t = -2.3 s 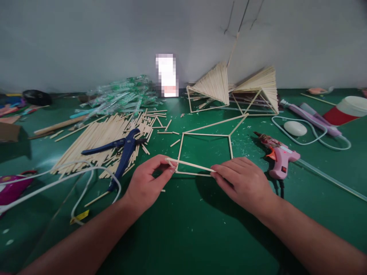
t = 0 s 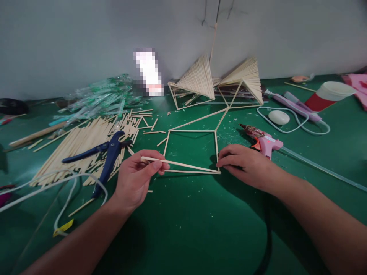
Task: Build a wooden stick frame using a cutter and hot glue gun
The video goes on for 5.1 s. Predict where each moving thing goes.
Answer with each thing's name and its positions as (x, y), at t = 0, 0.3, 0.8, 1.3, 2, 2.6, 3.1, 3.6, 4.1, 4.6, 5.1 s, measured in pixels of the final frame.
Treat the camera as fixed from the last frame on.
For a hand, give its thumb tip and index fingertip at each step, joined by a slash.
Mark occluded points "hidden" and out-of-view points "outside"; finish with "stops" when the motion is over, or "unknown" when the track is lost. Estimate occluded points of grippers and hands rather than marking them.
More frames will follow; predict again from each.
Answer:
left hand: (163, 161)/(162, 159) (163, 162)/(162, 159) (161, 165)/(160, 160) (160, 168)/(159, 162) (154, 167)/(153, 158) (154, 165)/(153, 158) (154, 165)/(152, 161) stops

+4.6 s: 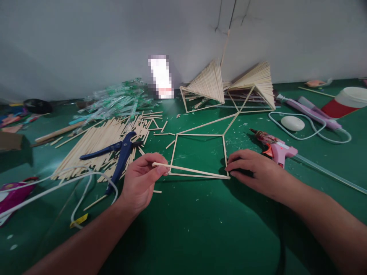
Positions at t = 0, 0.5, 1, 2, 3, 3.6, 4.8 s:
left hand: (167, 166)/(164, 164) (166, 166)/(164, 164) (165, 166)/(164, 164) (167, 168)/(162, 163) (160, 166)/(161, 161) (152, 162)/(163, 159) (167, 164)/(165, 160)

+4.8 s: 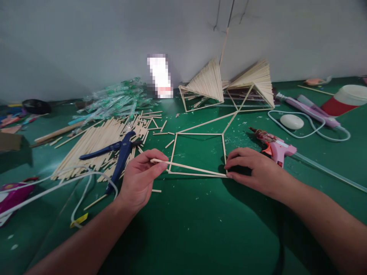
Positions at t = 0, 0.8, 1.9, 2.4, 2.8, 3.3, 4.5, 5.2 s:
left hand: (167, 164)/(164, 159) (165, 163)/(164, 155) (169, 168)/(168, 160) (168, 167)/(168, 160) (168, 168)/(168, 161) (169, 168)/(168, 162) (167, 168)/(166, 159) (162, 170)/(161, 153)
right hand: (229, 172)/(224, 171) (229, 172)/(225, 170) (208, 172)/(203, 168) (210, 170)/(206, 169) (210, 171)/(206, 169) (210, 171)/(205, 170) (210, 171)/(203, 166) (211, 172)/(204, 167)

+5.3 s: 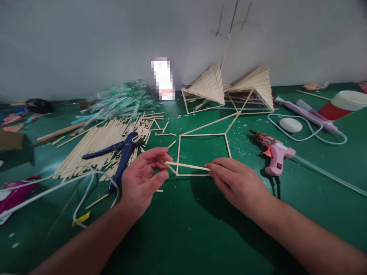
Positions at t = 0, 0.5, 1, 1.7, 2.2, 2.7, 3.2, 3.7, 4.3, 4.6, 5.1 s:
left hand: (166, 172)/(164, 152) (156, 153)/(156, 148) (130, 141)/(122, 134) (142, 141)/(149, 147) (158, 168)/(163, 153) (143, 152)/(142, 151) (148, 150)/(144, 137) (165, 171)/(168, 161) (167, 165)/(169, 161) (165, 166)/(166, 156) (169, 166)/(167, 158)

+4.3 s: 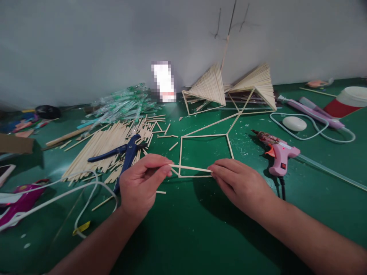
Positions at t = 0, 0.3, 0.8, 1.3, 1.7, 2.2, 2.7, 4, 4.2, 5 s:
right hand: (217, 174)/(209, 173) (217, 173)/(209, 173) (218, 173)/(209, 173) (218, 173)/(210, 174) (217, 173)/(210, 174) (218, 173)/(209, 173) (217, 174)/(209, 173) (242, 176)/(239, 176) (242, 174)/(238, 176) (240, 174)/(239, 179)

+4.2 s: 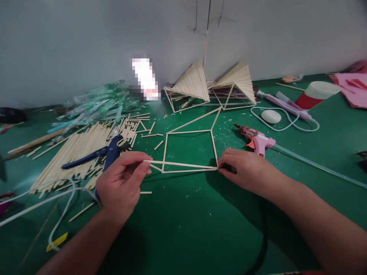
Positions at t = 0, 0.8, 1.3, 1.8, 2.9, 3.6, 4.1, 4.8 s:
left hand: (148, 162)/(148, 157) (148, 162)/(148, 157) (148, 163)/(147, 158) (147, 162)/(147, 159) (146, 164)/(146, 160) (148, 174)/(149, 173) (152, 177)/(153, 174) (150, 174)/(151, 173)
right hand: (224, 168)/(221, 170) (223, 168)/(222, 173) (222, 168)/(219, 169) (223, 167)/(223, 173) (219, 168)/(219, 170) (215, 114)/(214, 107) (216, 110)/(213, 111) (217, 115)/(219, 117)

